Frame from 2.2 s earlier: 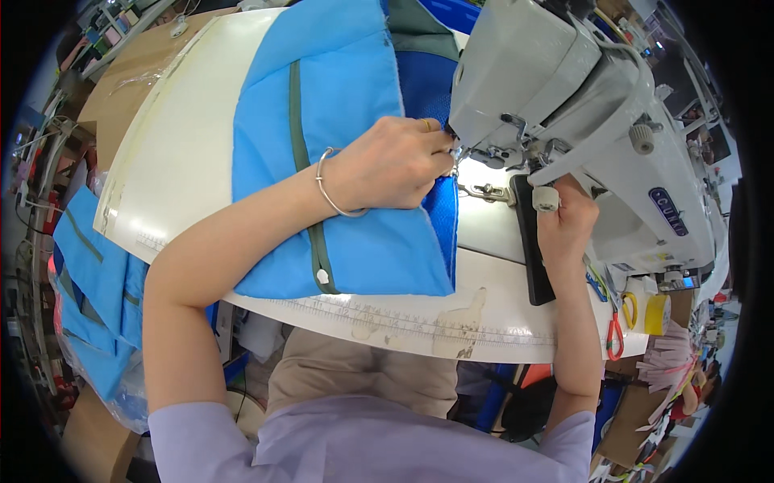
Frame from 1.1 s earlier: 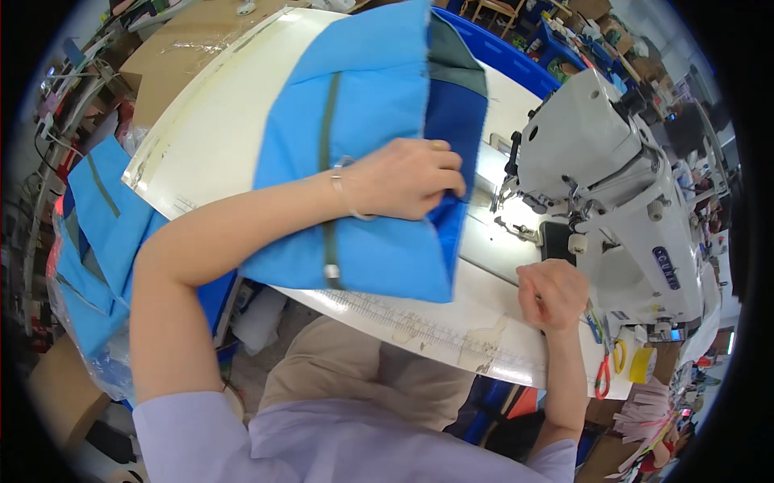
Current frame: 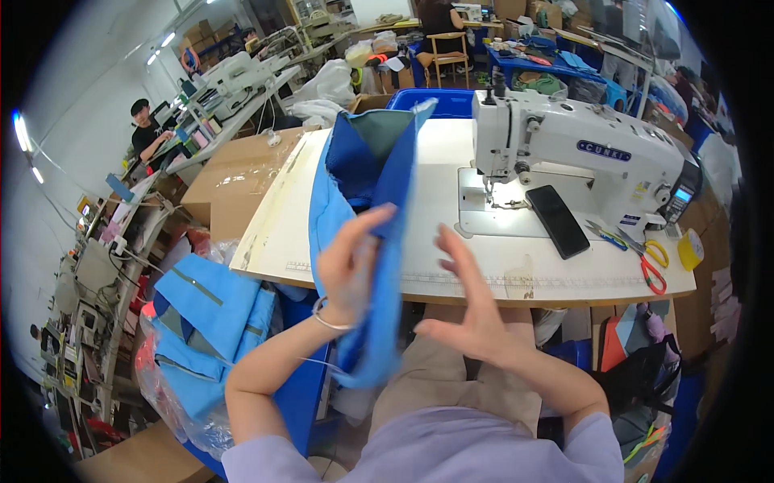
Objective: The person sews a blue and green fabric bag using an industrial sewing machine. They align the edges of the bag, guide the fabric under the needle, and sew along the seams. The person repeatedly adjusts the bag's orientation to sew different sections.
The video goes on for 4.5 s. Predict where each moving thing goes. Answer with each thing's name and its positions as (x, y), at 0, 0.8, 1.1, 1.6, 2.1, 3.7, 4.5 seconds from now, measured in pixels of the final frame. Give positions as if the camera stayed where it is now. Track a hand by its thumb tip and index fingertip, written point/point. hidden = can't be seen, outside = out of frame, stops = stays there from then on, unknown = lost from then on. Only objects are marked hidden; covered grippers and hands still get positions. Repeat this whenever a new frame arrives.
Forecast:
blue zippered fabric bag with green lining: (365, 223) (446, 311) (455, 337) (455, 335) (477, 356) (385, 248) (380, 270)
left hand: (378, 236)/(386, 212) (447, 233)/(492, 221) (435, 240)/(480, 213) (473, 218)/(499, 199) (460, 320)/(486, 261) (296, 77)/(310, 88) (425, 229)/(433, 205)
right hand: (413, 324)/(445, 231) (517, 290)/(501, 271) (532, 328)/(498, 289) (530, 318)/(488, 274) (523, 277)/(497, 232) (512, 102)/(489, 76) (431, 309)/(425, 282)

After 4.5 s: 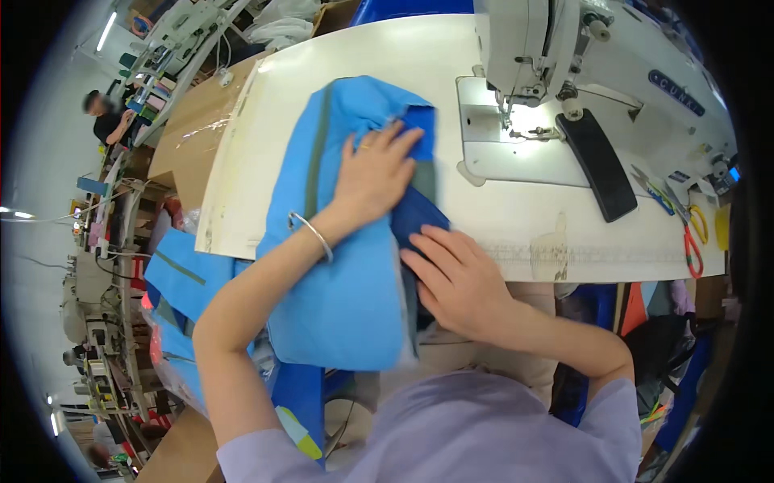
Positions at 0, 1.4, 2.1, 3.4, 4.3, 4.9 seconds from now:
blue zippered fabric bag with green lining: (351, 235) (429, 215) (403, 207) (429, 174) (438, 183) (419, 192)
left hand: (407, 165)/(414, 132) (480, 126)/(492, 120) (393, 185)/(426, 161) (502, 167)/(501, 183) (497, 176)/(497, 166) (439, 188)/(441, 183)
right hand: (422, 285)/(409, 254) (523, 250)/(523, 218) (527, 256)/(517, 226) (515, 193)/(515, 173) (512, 175)/(507, 169) (505, 213)/(494, 186)

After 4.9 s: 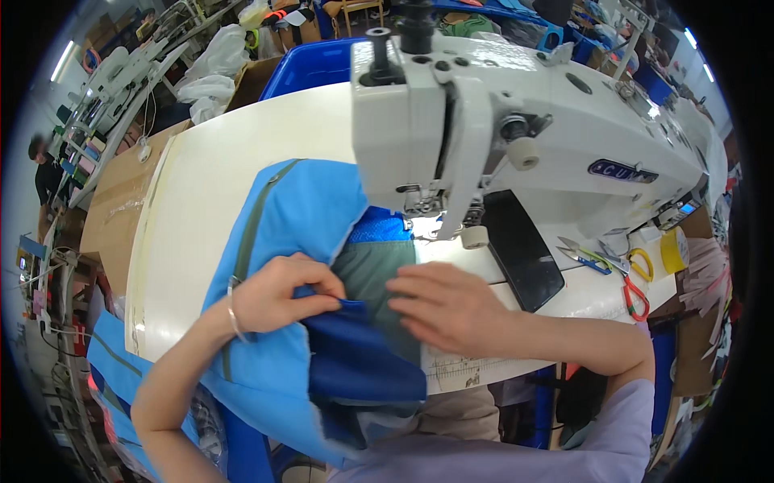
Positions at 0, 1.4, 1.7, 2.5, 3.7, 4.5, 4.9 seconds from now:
blue zippered fabric bag with green lining: (314, 314) (314, 331) (310, 332) (313, 326) (311, 310) (303, 304) (304, 299)
left hand: (335, 307)/(338, 300) (373, 234)/(361, 226) (367, 239)/(366, 226) (380, 253)/(385, 234) (385, 246)/(405, 235) (374, 253)/(397, 238) (368, 255)/(392, 239)
right hand: (409, 322)/(393, 300) (389, 374)/(376, 354) (393, 373)/(379, 357) (400, 346)/(398, 335) (446, 247)/(450, 245) (432, 287)/(426, 270) (423, 300)/(415, 282)

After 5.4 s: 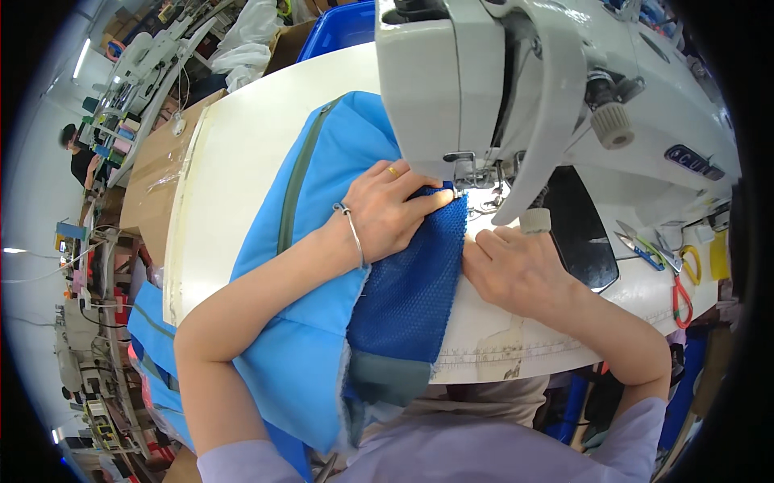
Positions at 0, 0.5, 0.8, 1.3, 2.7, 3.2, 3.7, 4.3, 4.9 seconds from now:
blue zippered fabric bag with green lining: (345, 272) (350, 274) (351, 274) (351, 270) (341, 287) (342, 296) (344, 328) (351, 322) (362, 311)
left hand: (417, 209)/(444, 197) (414, 208)/(442, 204) (415, 202)/(437, 204) (440, 217)/(445, 199) (417, 224)/(435, 202) (432, 325)/(424, 264) (417, 293)/(405, 266) (420, 277)/(393, 288) (412, 280)/(403, 282)
right hand: (471, 263)/(469, 242) (471, 265)/(470, 242) (471, 261)/(471, 242) (463, 267)/(451, 243) (444, 345)/(430, 317) (412, 378)/(426, 352) (352, 455)/(377, 452) (401, 434)/(426, 423) (441, 351)/(441, 326)

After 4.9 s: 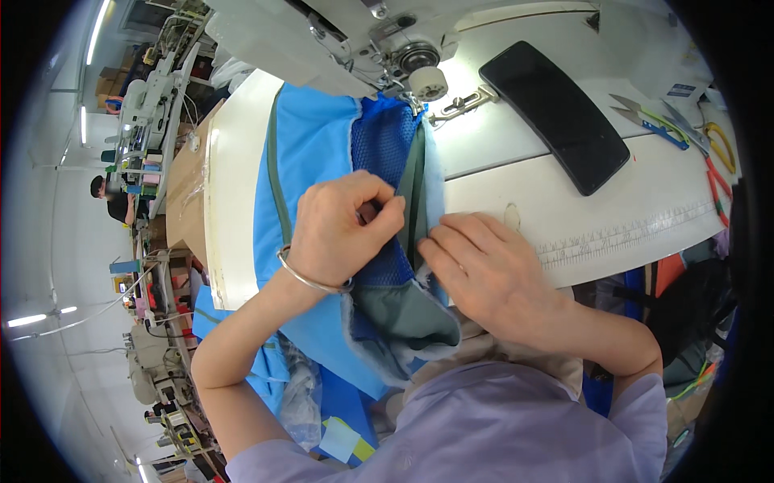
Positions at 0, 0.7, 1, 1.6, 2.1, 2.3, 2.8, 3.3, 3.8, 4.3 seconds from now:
blue zippered fabric bag with green lining: (351, 242) (355, 241) (350, 236) (344, 227) (345, 221) (342, 221) (342, 218) (344, 213) (339, 215) (338, 216)
left hand: (394, 203)/(388, 208) (400, 192)/(387, 190) (404, 189)/(391, 186) (412, 202)/(418, 198) (404, 213)/(425, 170) (398, 207)/(424, 174) (400, 198)/(425, 168) (396, 155)/(419, 132) (418, 252)/(430, 203) (398, 231)/(434, 195)
right hand: (444, 273)/(435, 245) (460, 198)/(436, 154) (442, 216)/(436, 195) (467, 251)/(440, 220) (470, 247)/(456, 229) (468, 245)/(452, 229) (477, 244)/(457, 224) (474, 213)/(452, 188) (469, 233)/(458, 208) (470, 262)/(464, 249)

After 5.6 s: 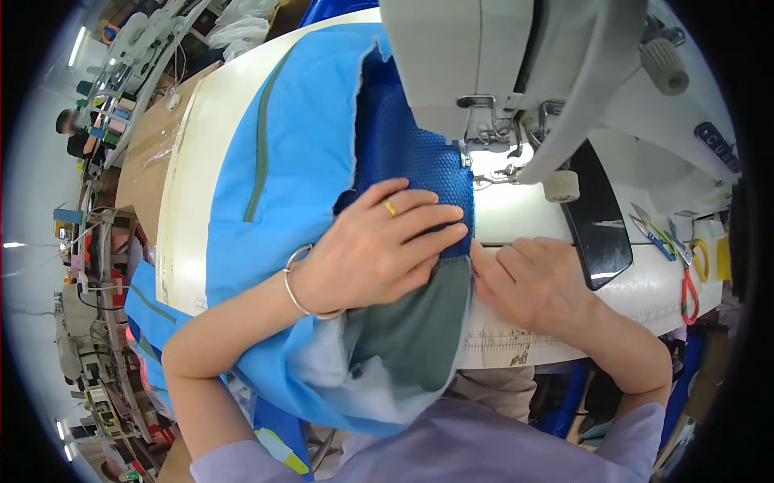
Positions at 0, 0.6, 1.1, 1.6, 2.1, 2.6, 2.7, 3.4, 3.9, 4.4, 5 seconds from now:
blue zippered fabric bag with green lining: (339, 229) (332, 221) (334, 218) (324, 195) (325, 194) (332, 191) (333, 210) (340, 209) (339, 205) (319, 192) (312, 230)
left hand: (425, 255)/(461, 228) (412, 190)/(450, 182) (416, 220)/(456, 191) (412, 191)/(456, 171) (413, 186)/(452, 171) (420, 209)/(456, 188) (416, 294)/(465, 262) (392, 278)/(420, 255) (434, 301)/(466, 280) (442, 290)/(473, 271) (214, 74)/(244, 76)
right hand: (488, 273)/(481, 247) (479, 288)/(464, 262) (472, 291)/(472, 281) (463, 288)/(467, 275) (466, 283)/(463, 265) (469, 284)/(458, 270) (474, 292)/(472, 282) (477, 295)/(475, 282) (468, 315)/(476, 307) (485, 293)/(476, 280) (399, 282)/(382, 272)

